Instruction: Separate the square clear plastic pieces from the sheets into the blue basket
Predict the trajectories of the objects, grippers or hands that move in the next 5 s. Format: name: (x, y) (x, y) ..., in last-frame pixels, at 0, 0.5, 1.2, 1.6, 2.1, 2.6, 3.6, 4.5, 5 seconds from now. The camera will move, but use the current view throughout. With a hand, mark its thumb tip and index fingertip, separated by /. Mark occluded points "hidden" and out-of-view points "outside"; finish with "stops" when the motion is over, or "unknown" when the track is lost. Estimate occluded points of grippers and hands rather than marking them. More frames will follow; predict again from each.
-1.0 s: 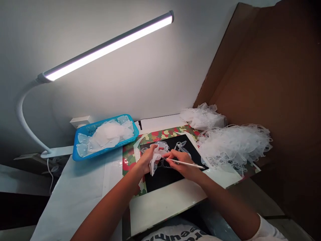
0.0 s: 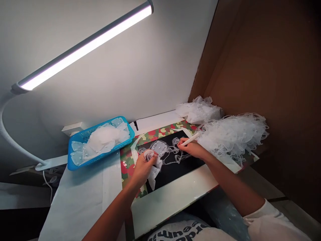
white craft knife: (190, 140) (170, 152) (162, 165) (199, 131) (184, 151) (183, 155) (179, 153) (183, 153) (273, 113)
thin, mostly cut-out clear plastic sheet: (166, 151) (165, 150) (164, 149) (165, 154) (159, 153) (163, 151) (163, 152) (164, 155) (237, 126)
square clear plastic piece: (159, 147) (159, 147) (155, 148) (174, 136) (159, 173) (162, 174) (158, 174) (97, 128) hidden
left hand: (157, 155)/(156, 158) (150, 164)/(155, 156) (150, 165)/(155, 157) (148, 163)/(154, 157) (155, 163)/(154, 161) (162, 166)/(160, 164) (156, 170)/(157, 169) (108, 126)/(106, 126) (105, 120)/(106, 119)
right hand: (179, 146)/(182, 148) (158, 154)/(161, 156) (157, 155)/(156, 158) (183, 128)/(189, 133) (163, 156)/(168, 161) (167, 160)/(172, 163) (161, 164)/(168, 166) (171, 153)/(171, 157) (244, 114)/(248, 118)

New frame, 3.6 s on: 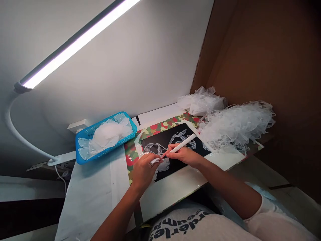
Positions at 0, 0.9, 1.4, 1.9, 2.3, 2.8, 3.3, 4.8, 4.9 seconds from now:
white craft knife: (182, 144) (186, 144) (281, 99) (231, 88) (206, 88) (188, 137) (198, 173) (211, 139) (210, 141)
thin, mostly cut-out clear plastic sheet: (167, 144) (167, 147) (241, 115) hidden hidden hidden hidden hidden hidden
clear plastic sheet with grid of squares: hidden hidden hidden hidden (196, 88) (170, 155) (163, 153) (165, 149) (163, 148)
square clear plastic piece: (162, 164) (101, 123) hidden hidden hidden hidden hidden hidden hidden
left hand: (160, 160)/(160, 160) (111, 121)/(109, 121) (108, 115)/(108, 114) unknown
right hand: (165, 154)/(172, 157) (174, 144)/(175, 148) (249, 102)/(254, 106) (241, 79)/(235, 83) (202, 79)/(199, 84) (180, 133)/(177, 128) (189, 153)/(182, 149) (190, 136)/(188, 137) (189, 139)/(190, 140)

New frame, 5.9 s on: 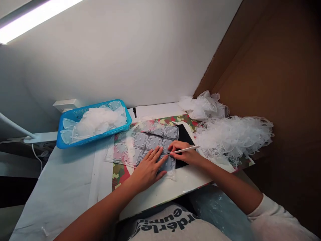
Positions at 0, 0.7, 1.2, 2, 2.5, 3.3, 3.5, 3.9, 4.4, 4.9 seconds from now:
white craft knife: (184, 150) (188, 157) (185, 161) (216, 136) (199, 143) (195, 135) (196, 135) (197, 134) (194, 139) (198, 141)
square clear plastic piece: (168, 145) (168, 144) (168, 147) (189, 132) (172, 146) (171, 143) (171, 144) stops
left hand: (166, 172)/(169, 156) (164, 171)/(172, 159) (165, 173)/(170, 158) (166, 179)/(168, 158) (171, 136)/(173, 142) (176, 145)/(174, 144) (177, 145)/(174, 145) (175, 140)/(170, 141) (177, 146)/(171, 138) (176, 151)/(173, 143)
right hand: (170, 154)/(174, 156) (173, 148)/(169, 149) (170, 154)/(166, 153) (197, 127)/(201, 133) (180, 140)/(183, 144) (181, 140)/(185, 141) (180, 139)/(185, 140) (182, 138)/(186, 140) (179, 140)/(184, 143) (185, 140)/(188, 143)

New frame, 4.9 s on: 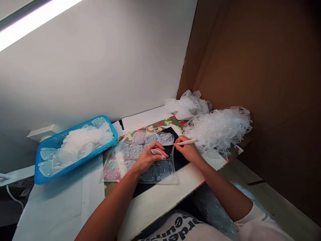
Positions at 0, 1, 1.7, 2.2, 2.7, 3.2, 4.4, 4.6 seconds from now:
white craft knife: (187, 143) (239, 130) (161, 159) (171, 148) (170, 163) (169, 141) (146, 158) (144, 159)
square clear plastic piece: (158, 153) (218, 122) hidden hidden hidden hidden hidden hidden
square clear plastic piece: (145, 156) (145, 156) (145, 156) (150, 148) (143, 157) (148, 158) hidden hidden
left hand: (166, 159)/(163, 150) (148, 174)/(151, 162) (148, 181)/(149, 166) (146, 181)/(150, 168) (145, 149)/(149, 153) (153, 153)/(151, 153) (130, 176)/(133, 165) (130, 176)/(133, 166)
right hand: (175, 144)/(178, 147) (216, 122)/(221, 126) (149, 164)/(154, 167) (160, 145)/(159, 147) (152, 162)/(155, 165) (154, 147)/(159, 151) (134, 163)/(136, 165) (134, 162)/(136, 164)

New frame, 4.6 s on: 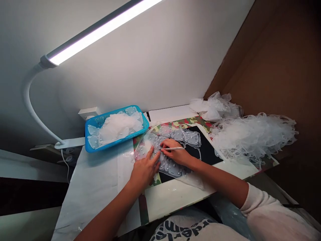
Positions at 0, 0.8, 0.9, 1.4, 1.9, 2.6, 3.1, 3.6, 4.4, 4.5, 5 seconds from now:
white craft knife: (173, 149) (209, 128) (214, 126) (193, 145) (184, 134) (204, 146) (206, 145) (207, 146) (209, 148) (211, 145) (211, 137)
clear plastic sheet with grid of squares: (168, 152) (171, 153) (172, 152) (176, 153) (173, 152) (174, 151) (174, 151) (174, 151) (172, 153) (174, 152) (173, 141)
square clear plastic piece: (160, 144) (184, 128) (187, 128) (165, 152) (163, 150) (171, 155) (174, 155) (173, 155) (120, 119) hidden hidden
left hand: (158, 162)/(160, 153) (157, 164)/(161, 156) (157, 164)/(161, 156) (169, 141)/(166, 145) (165, 145)/(166, 145) (173, 155)/(169, 147) (172, 154)/(169, 151) (169, 153)/(167, 152) (132, 119)/(124, 114) (149, 142)/(148, 134) (166, 146)/(169, 136)
right hand: (163, 150)/(166, 152) (193, 125)/(195, 129) (195, 124)/(198, 129) (175, 146)/(178, 149) (171, 138)/(175, 141) (185, 146)/(188, 151) (190, 146)/(194, 150) (189, 147)/(192, 151) (190, 146)/(194, 151) (193, 144)/(197, 148) (194, 136)/(197, 140)

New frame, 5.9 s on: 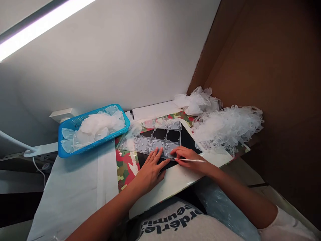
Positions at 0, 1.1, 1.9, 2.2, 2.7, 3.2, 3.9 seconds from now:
white craft knife: (190, 160) (205, 143) (191, 134) (200, 137) (198, 146) (198, 148) (187, 146)
square clear plastic piece: (171, 150) (184, 147) (186, 147) (187, 150) (168, 160) (158, 163) hidden
left hand: (163, 171)/(170, 160) (179, 146)/(175, 147) (179, 148)/(176, 150) (175, 151)/(175, 148) (144, 138)/(162, 137) (131, 140)/(155, 136) (158, 162)/(160, 152)
right hand: (176, 160)/(177, 164) (184, 143)/(187, 147) (181, 138)/(182, 141) (184, 139)/(188, 142) (181, 148)/(182, 152) (180, 148)/(181, 153) (170, 147)/(172, 150)

